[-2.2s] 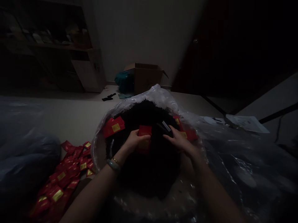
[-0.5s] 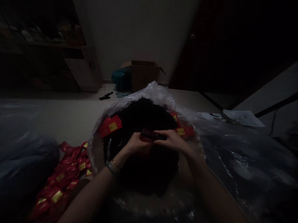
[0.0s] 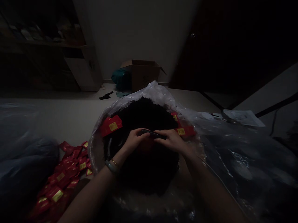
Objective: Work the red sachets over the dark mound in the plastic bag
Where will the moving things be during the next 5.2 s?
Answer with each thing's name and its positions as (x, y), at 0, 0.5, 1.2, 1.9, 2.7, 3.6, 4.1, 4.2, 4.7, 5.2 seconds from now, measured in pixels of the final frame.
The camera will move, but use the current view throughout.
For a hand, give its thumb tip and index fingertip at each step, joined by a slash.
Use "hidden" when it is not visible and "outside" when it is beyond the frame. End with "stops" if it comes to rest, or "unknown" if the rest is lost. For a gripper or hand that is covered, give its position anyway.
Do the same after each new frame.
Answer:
red sachet with gold label: (146, 143) (145, 143) (146, 143) (146, 144) (144, 141) (101, 164) (78, 177) stops
black handheld heat sealer: (154, 134) (153, 134) (153, 132) (152, 133) (158, 132) (158, 143) stops
red sachet with gold label: hidden hidden hidden hidden hidden hidden hidden (114, 123) (133, 132) (145, 129)
left hand: (151, 134)/(150, 132) (149, 132)/(148, 132) (151, 138)/(147, 126) (150, 136)/(149, 127) (147, 130)/(146, 131) unknown
right hand: (155, 140)/(151, 132) (153, 138)/(149, 134) (155, 137)/(152, 131) (155, 137)/(152, 134) (158, 137)/(159, 133) (164, 123)/(155, 117) (162, 122)/(155, 124) (161, 123)/(155, 124) (153, 131)/(151, 127) (156, 131)/(152, 130)

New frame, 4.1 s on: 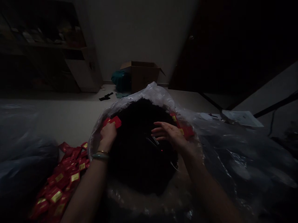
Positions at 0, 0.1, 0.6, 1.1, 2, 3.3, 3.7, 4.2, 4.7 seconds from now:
red sachet with gold label: hidden (113, 124) (132, 133) (144, 129) (147, 133) (148, 137) (146, 137) (150, 132) (148, 137)
red sachet with gold label: hidden hidden hidden hidden hidden (117, 126) (113, 132) stops
right hand: (160, 122)/(154, 124) (159, 123)/(154, 125) (151, 132)/(150, 127) (155, 132)/(151, 130) (156, 128)/(154, 124) (153, 132)/(156, 135) (150, 135)/(153, 139) (152, 131)/(151, 131) (149, 131)/(148, 138)

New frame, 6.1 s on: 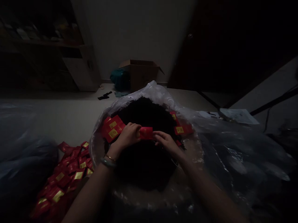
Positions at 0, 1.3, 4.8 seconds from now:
red sachet with gold label: (145, 133) (123, 133) (123, 133)
left hand: (141, 138)/(142, 130) (141, 129)/(144, 123) (128, 148)/(119, 143)
right hand: (154, 135)/(151, 133) (155, 139)/(157, 128) (167, 140)/(162, 144)

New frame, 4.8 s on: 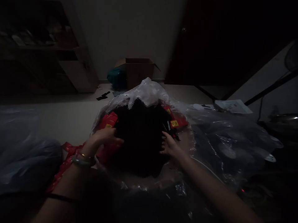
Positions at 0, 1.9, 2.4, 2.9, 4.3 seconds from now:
red sachet with gold label: (108, 151) hidden (110, 156) hidden (122, 128)
right hand: (161, 133)/(157, 137) (151, 124)/(145, 126) (161, 129)/(159, 131) (154, 131)/(150, 134) (140, 147)/(134, 134)

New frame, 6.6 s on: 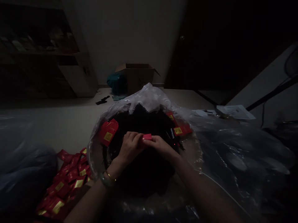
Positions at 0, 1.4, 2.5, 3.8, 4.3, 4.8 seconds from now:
red sachet with gold label: (146, 138) (132, 138) (141, 140) (146, 137) (146, 141) (145, 141)
left hand: (144, 143)/(143, 135) (129, 144)/(132, 134) (139, 146)/(140, 136) (147, 145)/(142, 130) (151, 149)/(149, 140) (150, 149)/(149, 141)
right hand: (143, 140)/(141, 142) (150, 151)/(145, 136) (147, 138)/(147, 124) (153, 131)/(148, 129) (144, 144)/(145, 144) (146, 147)/(143, 143)

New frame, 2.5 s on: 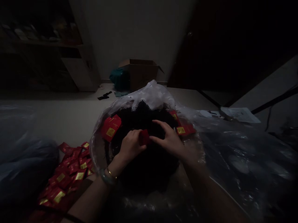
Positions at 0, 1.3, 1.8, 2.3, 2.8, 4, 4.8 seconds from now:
red sachet with gold label: (144, 138) (149, 134) (149, 138) (148, 139) (148, 145) (147, 137) (149, 141)
left hand: (142, 144)/(143, 133) (150, 143)/(145, 128) (153, 147)/(152, 138) (153, 146)/(152, 138) (152, 136)/(152, 137) (149, 139)/(147, 128) (151, 141)/(151, 141)
right hand: (151, 136)/(151, 121) (157, 129)/(152, 127) (147, 142)/(148, 141) (149, 144)/(147, 140) (151, 136)/(149, 136) (160, 127)/(157, 123) (153, 134)/(148, 127)

